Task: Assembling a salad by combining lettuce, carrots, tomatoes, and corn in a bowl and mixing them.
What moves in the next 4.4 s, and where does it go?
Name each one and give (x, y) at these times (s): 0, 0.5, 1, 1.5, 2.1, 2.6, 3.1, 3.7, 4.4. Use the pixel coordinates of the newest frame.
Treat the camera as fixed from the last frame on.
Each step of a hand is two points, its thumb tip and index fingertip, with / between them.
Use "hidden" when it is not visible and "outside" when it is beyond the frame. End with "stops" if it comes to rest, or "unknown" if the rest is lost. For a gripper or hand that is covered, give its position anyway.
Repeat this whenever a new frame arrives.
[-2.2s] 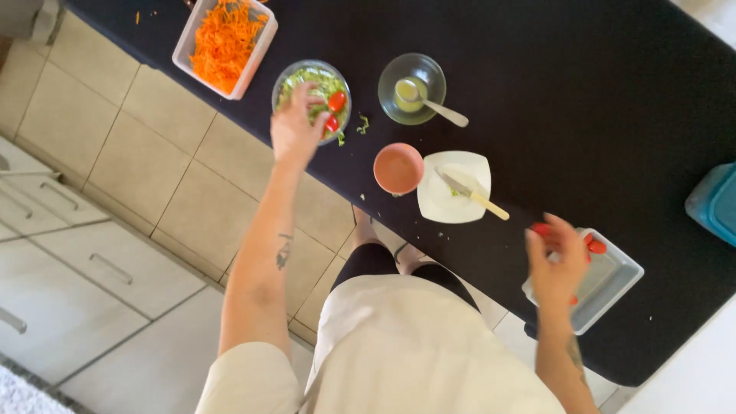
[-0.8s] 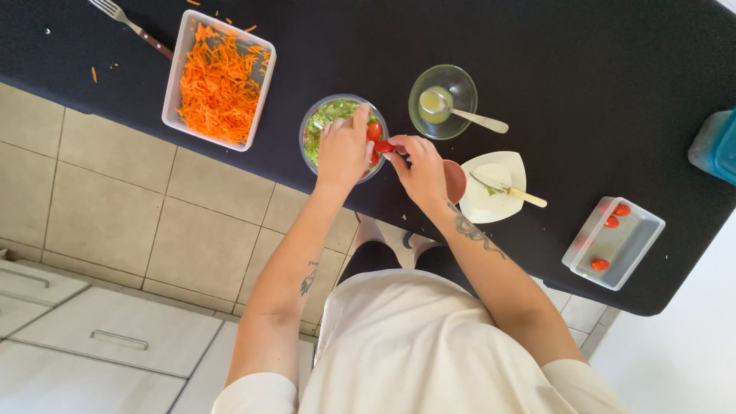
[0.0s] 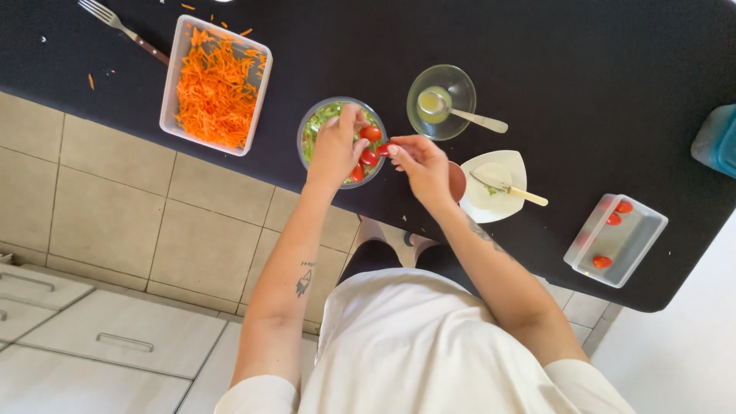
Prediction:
red cherry tomato: (386, 149) (376, 146) (369, 148) (374, 150) (371, 150) (371, 148) (372, 148) (371, 145) (378, 147)
left hand: (366, 143)/(360, 120) (363, 139)/(364, 118) (356, 160)/(354, 133) (374, 169)/(359, 142) (370, 171)/(356, 147) (357, 145)/(350, 124) (357, 153)/(347, 134) (359, 161)/(349, 141) (379, 135)/(382, 110)
right hand: (390, 147)/(394, 137) (377, 153)/(380, 140) (375, 153)/(377, 144) (379, 154)/(382, 150) (374, 153)/(381, 149) (373, 142)/(376, 126) (377, 148)/(384, 136) (375, 149)/(380, 143) (376, 154)/(379, 146)

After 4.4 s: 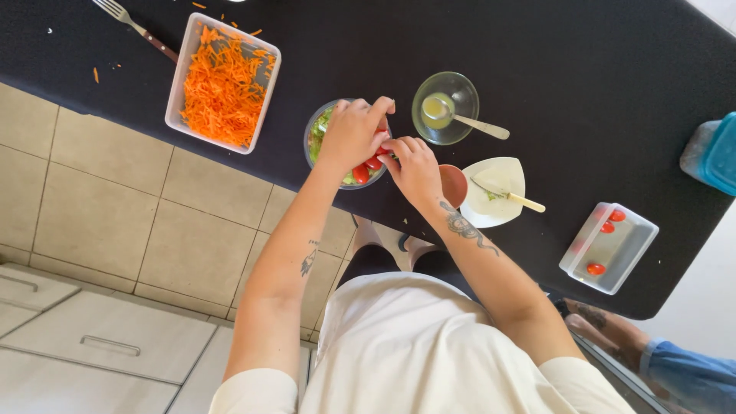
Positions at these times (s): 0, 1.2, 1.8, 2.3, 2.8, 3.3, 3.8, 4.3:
left hand: (385, 137)/(389, 113) (366, 141)/(376, 114) (344, 174)/(332, 154) (360, 182)/(350, 158) (333, 258)/(319, 238) (319, 197)/(317, 198) (330, 251)/(327, 259) (390, 326)/(388, 325)
right hand: (381, 156)/(385, 148) (382, 152)/(385, 144) (381, 150)/(390, 141) (373, 173)/(376, 159) (367, 196)/(362, 176) (492, 266)/(495, 257) (529, 311)/(527, 295) (552, 341)/(548, 341)

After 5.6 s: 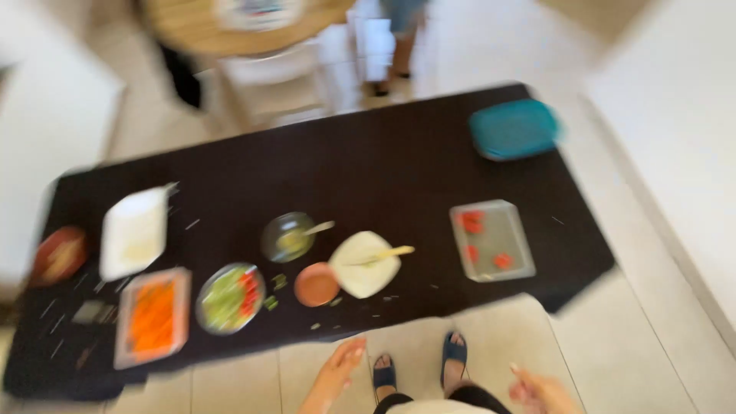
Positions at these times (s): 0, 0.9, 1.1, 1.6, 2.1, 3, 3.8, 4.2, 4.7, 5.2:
left hand: (359, 349)/(364, 343) outside outside outside outside outside outside outside outside outside
right hand: (512, 365)/(521, 393) outside outside outside outside (702, 372)/(688, 373) outside outside outside outside

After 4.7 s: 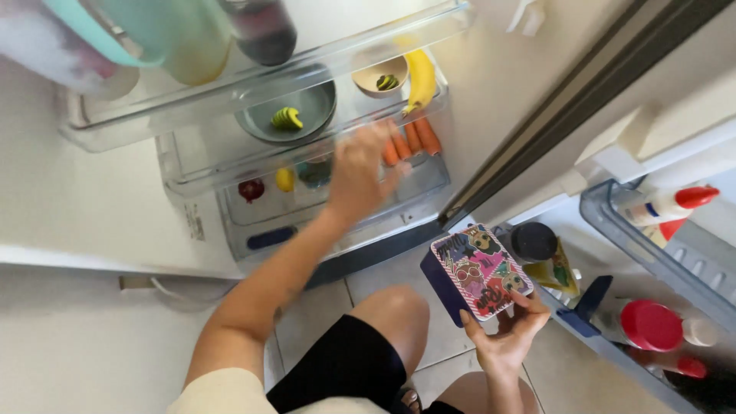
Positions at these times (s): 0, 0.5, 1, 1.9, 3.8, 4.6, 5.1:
purple container of corn: (469, 282) (420, 329) (468, 338) hidden hidden hidden hidden
purple lid with cartoon print: (481, 271) (425, 324) (476, 324) hidden hidden hidden outside
left hand: (408, 168)/(396, 130) (407, 287)/(414, 267) (446, 371)/(472, 350) unknown
right hand: (464, 314)/(514, 300) (489, 338)/(439, 294) (493, 333)/(458, 302) unknown

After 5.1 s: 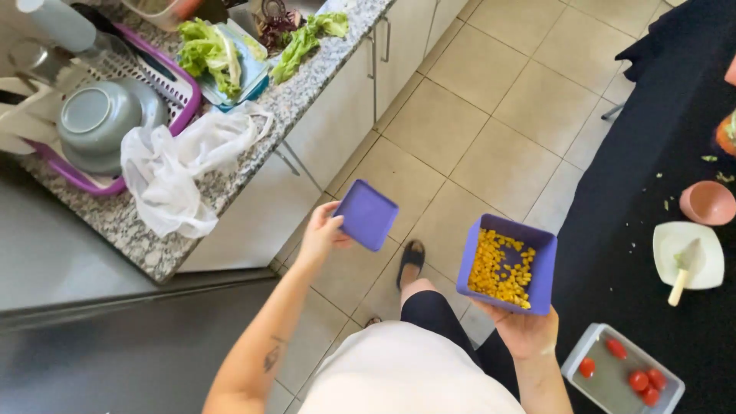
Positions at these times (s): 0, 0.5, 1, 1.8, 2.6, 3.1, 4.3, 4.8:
purple container of corn: (507, 265) (510, 51) outside outside stops
purple lid with cartoon print: (366, 215) (392, 51) (369, 6) (375, 3) stops
white eggshell pieces: hidden outside outside outside outside outside outside (281, 55)
left hand: (340, 217)/(339, 204) (368, 46)/(367, 41) outside outside outside outside outside outside
right hand: (544, 281)/(516, 256) (547, 49)/(529, 41) outside outside outside outside outside outside

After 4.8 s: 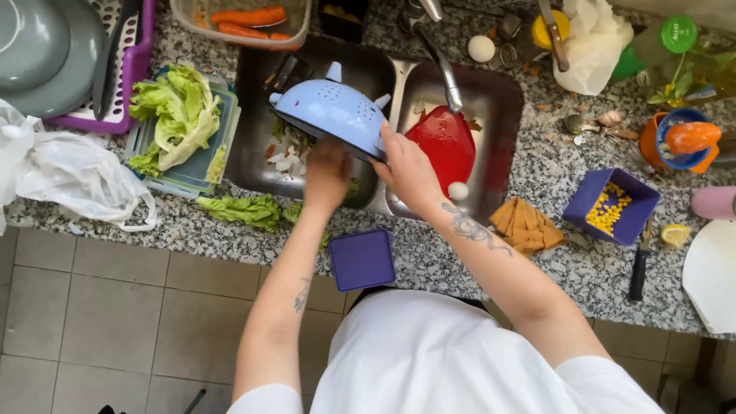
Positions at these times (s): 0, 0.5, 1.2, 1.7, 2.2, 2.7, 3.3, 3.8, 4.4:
light blue colander: (331, 117) (355, 128) (606, 135) (683, 145) (686, 117) (564, 154) (492, 143) (474, 126) (485, 130)
white egg: (458, 191) (458, 191) (458, 191) (445, 210) (472, 99) (474, 14) (455, 18) stops
white egg: (481, 48) (481, 48) (429, 174) (446, 132) (466, 85) (488, 31) stops
chrome faucet handle: (431, 8) (431, 8) (431, 8) (431, 8) (431, 8) (431, 8) (431, 8) outside outside
left hand: (351, 151)/(348, 142) (330, 163)/(322, 136) (426, 172)/(437, 150) (441, 220)/(449, 201) (470, 113)/(467, 90) (453, 37)/(476, 6) (464, 72)/(475, 52) outside (429, 106)/(419, 101)
right hand: (374, 159)/(383, 124) (389, 159)/(407, 131) (645, 211)/(645, 210) (693, 217)/(696, 228) (704, 189)/(708, 201) (598, 204)/(592, 203) (521, 182)/(523, 188) (509, 165)/(514, 164) (517, 169)/(522, 170)

